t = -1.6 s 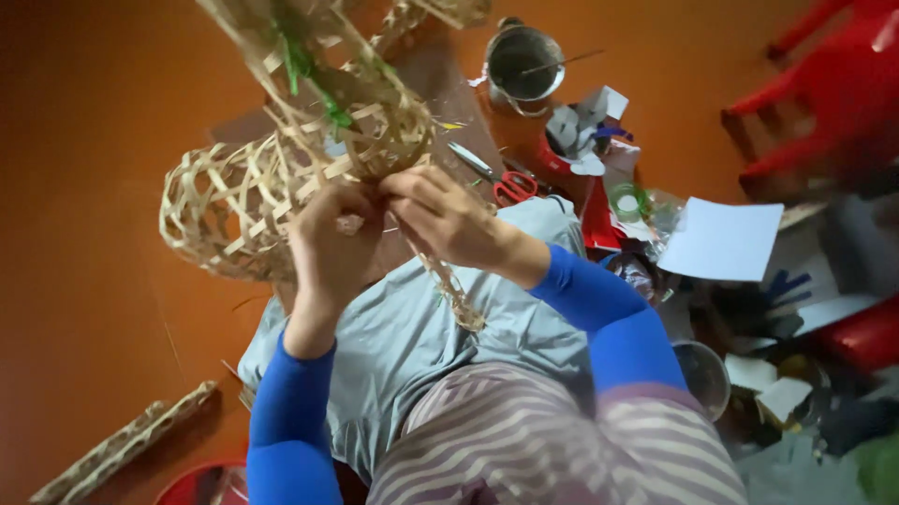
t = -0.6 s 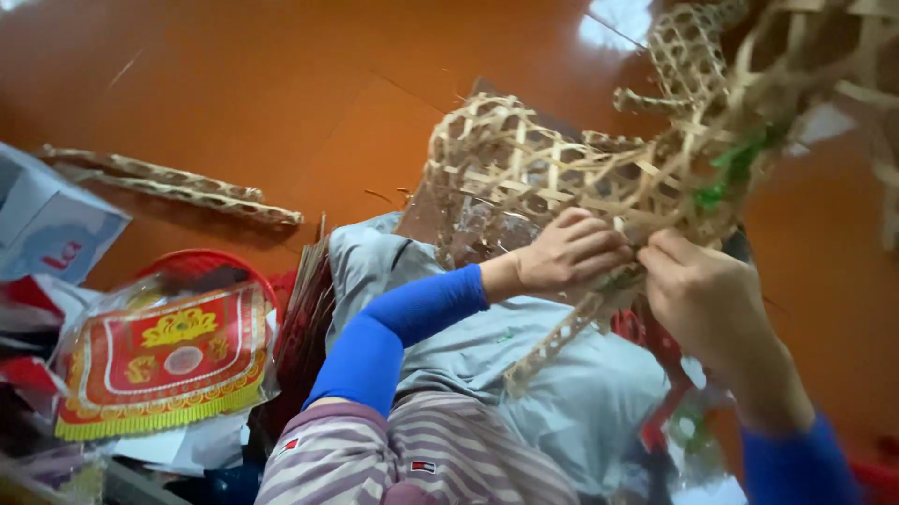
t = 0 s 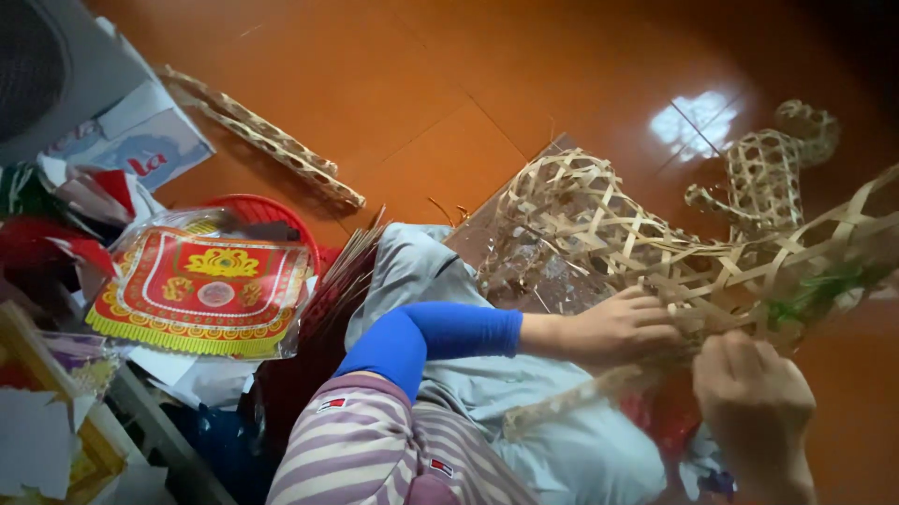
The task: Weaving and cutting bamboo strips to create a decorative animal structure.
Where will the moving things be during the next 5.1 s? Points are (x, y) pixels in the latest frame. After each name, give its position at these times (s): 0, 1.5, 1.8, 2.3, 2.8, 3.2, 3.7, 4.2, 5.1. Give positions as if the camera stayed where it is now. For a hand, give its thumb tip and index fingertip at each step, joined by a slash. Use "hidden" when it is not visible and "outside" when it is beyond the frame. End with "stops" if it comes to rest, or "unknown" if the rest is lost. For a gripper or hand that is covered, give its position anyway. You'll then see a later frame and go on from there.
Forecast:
woven bamboo horse frame with green ties: (660, 252) (669, 252) (667, 262) (669, 278) (639, 102) outside outside (377, 9) (377, 9)
left hand: (661, 360)/(674, 342) (545, 249)/(554, 227) (544, 249)/(559, 224) (469, 239)/(467, 227) (464, 248)/(459, 250) (466, 238)/(461, 242) (467, 231)/(463, 232) (465, 233)/(460, 240) (522, 227)/(523, 224)
right hand: (713, 347)/(720, 363) (629, 299)/(643, 278) (646, 293)/(652, 274) (642, 301)/(647, 289) (583, 161)/(589, 146) (404, 8)/outside (372, 44)/(392, 1) (473, 260)/(469, 249) (463, 331)/(470, 304)

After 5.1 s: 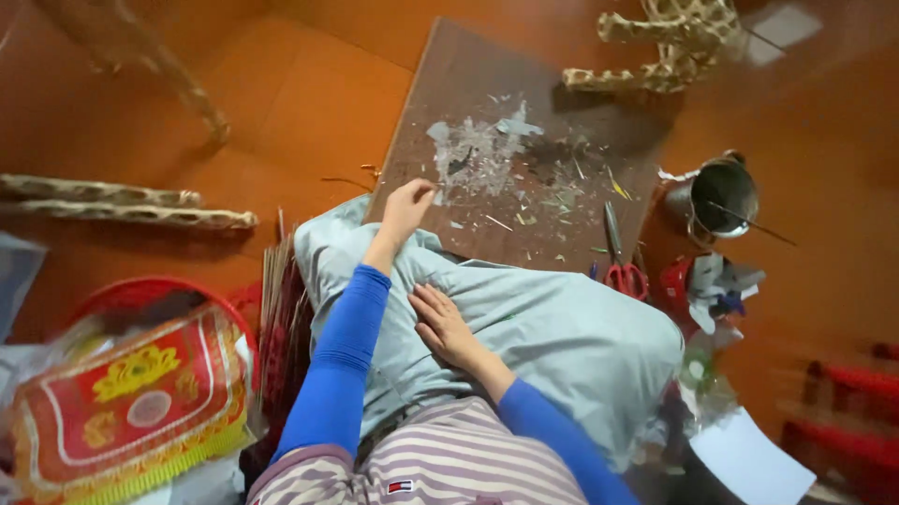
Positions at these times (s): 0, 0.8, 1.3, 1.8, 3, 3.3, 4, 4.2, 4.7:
woven bamboo horse frame with green ties: (126, 42) (180, 93) hidden hidden outside outside (8, 97) outside (266, 151)
left hand: (431, 192)/(431, 188) (236, 107)/(199, 94) unknown
right hand: (418, 324)/(413, 294) (442, 322)/(441, 298) (452, 321)/(449, 296) (451, 320)/(449, 294) outside outside (393, 199)/(393, 174) (434, 241)/(433, 222) (493, 195)/(485, 195)

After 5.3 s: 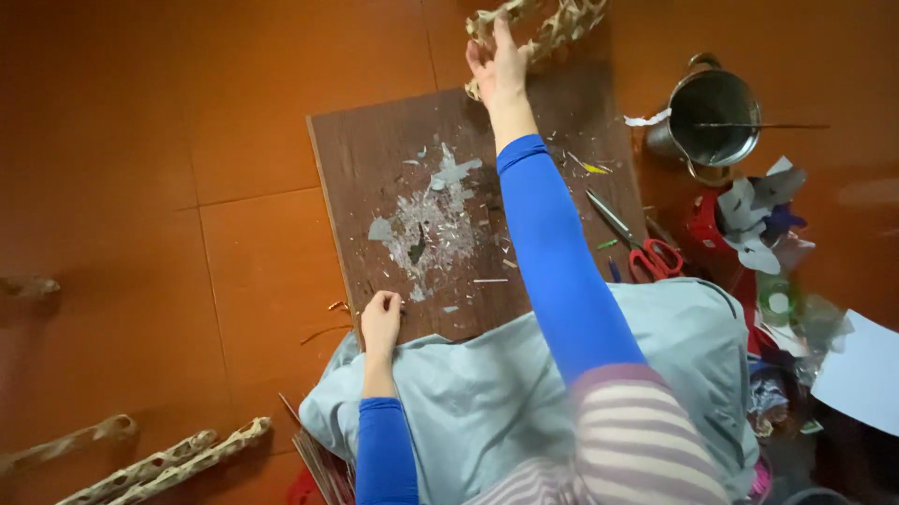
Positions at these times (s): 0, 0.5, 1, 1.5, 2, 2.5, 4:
plain woven bamboo horse frame: (555, 21) (462, 100) (488, 212) (490, 201) (477, 215) (492, 231) (465, 227)
left hand: (397, 293)/(395, 297) (365, 282)/(367, 275) (362, 270)/(371, 258) (398, 273)/(397, 270) (399, 276)/(398, 271) (407, 282)/(398, 276) (411, 264)/(364, 229)
right hand: (500, 18)/(505, 22) (552, 168)/(536, 165) (555, 195)/(553, 174) (454, 246)/(449, 225) (471, 233)/(476, 213) (509, 234)/(507, 233) (615, 256)/(603, 248)

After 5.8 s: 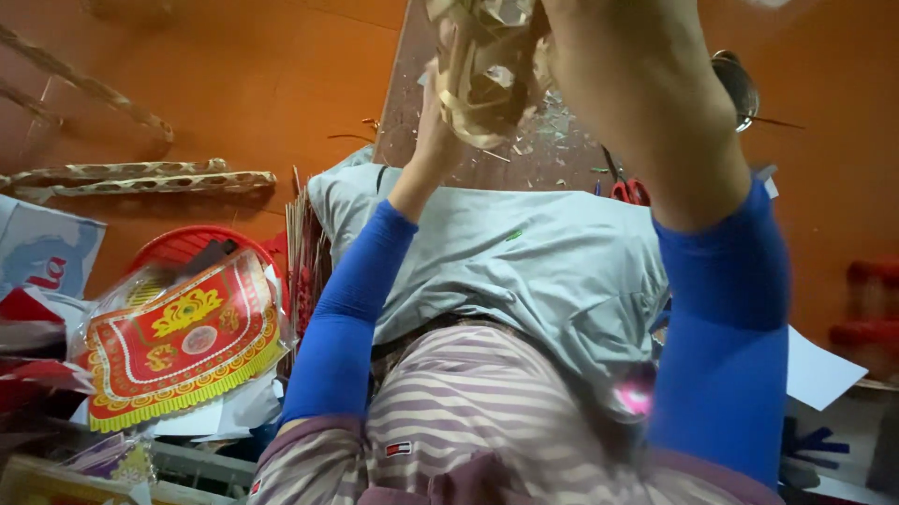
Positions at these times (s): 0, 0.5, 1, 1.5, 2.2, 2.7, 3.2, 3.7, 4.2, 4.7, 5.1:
plain woven bamboo horse frame: (485, 63) (405, 71) (405, 75) (347, 108) (405, 87) (391, 84) (434, 159) (418, 153) (428, 154) (480, 69) (495, 61)
left hand: (491, 107)/(471, 58) (480, 125)/(472, 100) (414, 153)/(342, 82) (332, 216)/(309, 199) (347, 192)/(342, 181) (328, 231)/(342, 232) (342, 189)/(367, 187) (319, 221)/(341, 218) (353, 201)/(372, 188) (341, 146)/(320, 111) (376, 123)/(350, 110)

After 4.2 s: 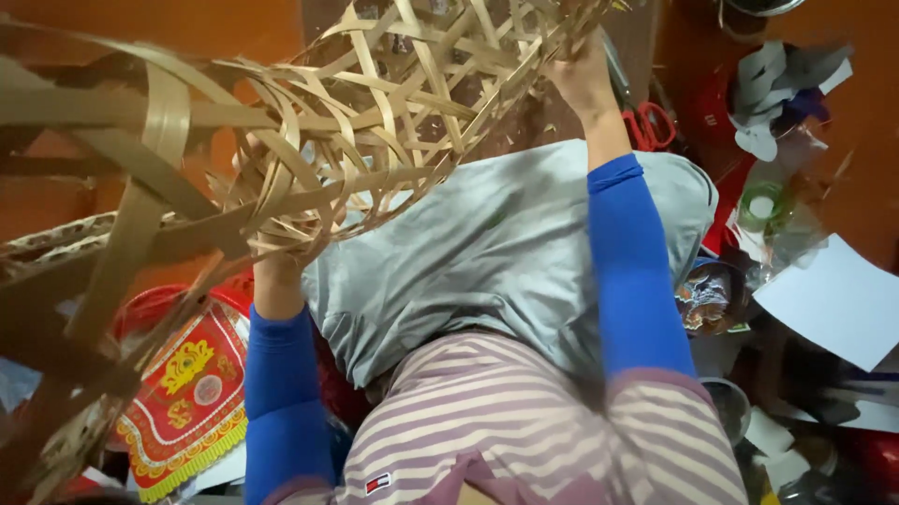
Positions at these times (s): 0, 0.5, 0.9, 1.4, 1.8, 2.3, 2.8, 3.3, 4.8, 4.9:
plain woven bamboo horse frame: (372, 119) (395, 7) outside (407, 21) outside outside outside outside (401, 29) (397, 48)
long woven bamboo leg tube: (127, 224) (127, 224) (127, 224) (125, 275) (216, 214) (408, 153) (435, 197) (559, 278) (574, 257) (564, 245)
left hand: (289, 206)/(308, 184) (239, 160)/(207, 124) (290, 110)/(262, 101) (197, 227)/(181, 264) (339, 224)/(338, 209) (341, 193)/(342, 156) (426, 159)/(436, 156) (299, 67)/(301, 74) (407, 143)/(322, 94) (414, 161)/(342, 118)
right hand: (530, 50)/(547, 17) (532, 84)/(533, 54) (552, 85)/(562, 62) (520, 110)/(524, 73) (411, 195)/(399, 183) (527, 227)/(525, 176) (437, 208)/(438, 170) (453, 192)/(456, 169) (467, 152)/(472, 138) (452, 149)/(459, 134)

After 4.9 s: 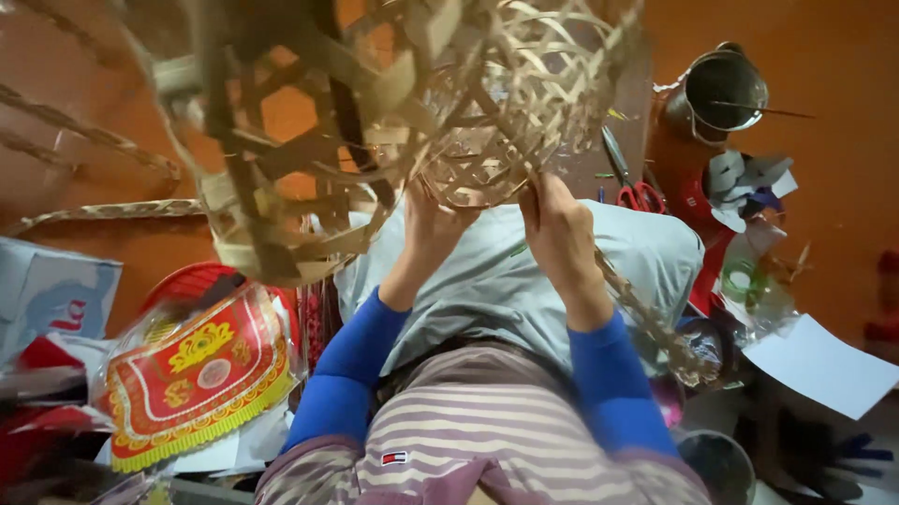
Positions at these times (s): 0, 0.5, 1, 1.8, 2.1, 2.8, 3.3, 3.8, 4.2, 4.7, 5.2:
plain woven bamboo horse frame: (478, 105) (455, 117) (441, 84) (419, 43) (407, 48) outside (404, 27) (377, 66) (496, 53) (475, 101) (482, 76)
long woven bamboo leg tube: (618, 288) (601, 291) (600, 260) (478, 107) (479, 100) (465, 124) (470, 125) (430, 91) (463, 199) (476, 220) (464, 222)
left hand: (483, 197)/(435, 149) (466, 212)/(428, 174) (441, 179)/(375, 135) (428, 49)/(373, 15) (410, 45)/(396, 31) (422, 46)/outside (436, 72)/(423, 74) (350, 77)/(339, 66) (392, 117)/(386, 106) (440, 124)/(429, 127) (435, 131)/(419, 143)
right hand: (525, 191)/(534, 180) (501, 205)/(505, 194) (489, 177)/(497, 170) (488, 25)/(469, 50) (479, 54)/(470, 56) (489, 32)/(458, 54) (500, 50)/(475, 69) (439, 94)/(442, 83) (432, 139)/(428, 139) (450, 150)/(454, 130) (517, 195)/(535, 156)

